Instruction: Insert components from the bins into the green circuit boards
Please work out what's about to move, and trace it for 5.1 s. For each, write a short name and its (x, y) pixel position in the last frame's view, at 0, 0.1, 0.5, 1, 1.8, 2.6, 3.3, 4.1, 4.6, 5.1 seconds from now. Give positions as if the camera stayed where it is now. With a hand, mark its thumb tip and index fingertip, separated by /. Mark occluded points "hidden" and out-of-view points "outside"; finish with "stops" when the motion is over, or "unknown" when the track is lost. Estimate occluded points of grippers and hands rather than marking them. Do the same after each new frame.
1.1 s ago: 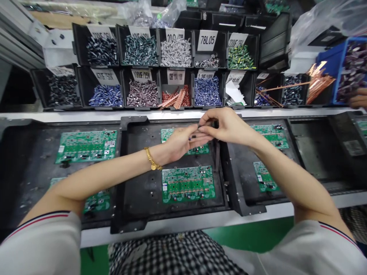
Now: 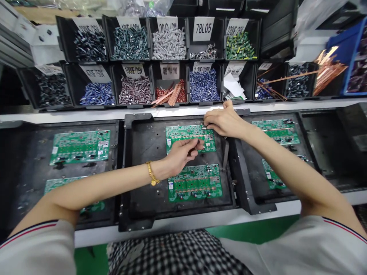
small black capacitor: hidden hidden (208, 146) (212, 166) hidden hidden hidden hidden hidden hidden
left hand: (198, 139)/(204, 144) (198, 137)/(204, 144) (204, 146)/(209, 153) (207, 172)/(209, 179) (207, 166)/(205, 175) (208, 172)/(208, 178) (131, 73)/(136, 74) unknown
right hand: (208, 124)/(207, 127) (207, 125)/(207, 127) (213, 148)/(211, 150) (217, 164)/(216, 168) (212, 169)/(208, 170) (218, 164)/(214, 166) (212, 131)/(209, 132) (212, 121)/(208, 125) (205, 126)/(202, 130) (211, 129)/(211, 131)

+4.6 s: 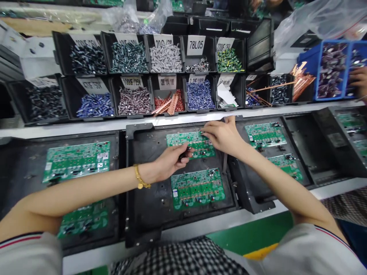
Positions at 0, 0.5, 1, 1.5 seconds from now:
handful of small black capacitors: (185, 155) (188, 160) (184, 165) (172, 171)
left hand: (190, 144)/(191, 152) (195, 149)/(200, 152) (193, 156)/(198, 157) (177, 159)/(181, 166)
right hand: (205, 133)/(201, 137) (210, 135)/(210, 137) (210, 134)/(210, 135) (181, 157)/(182, 157)

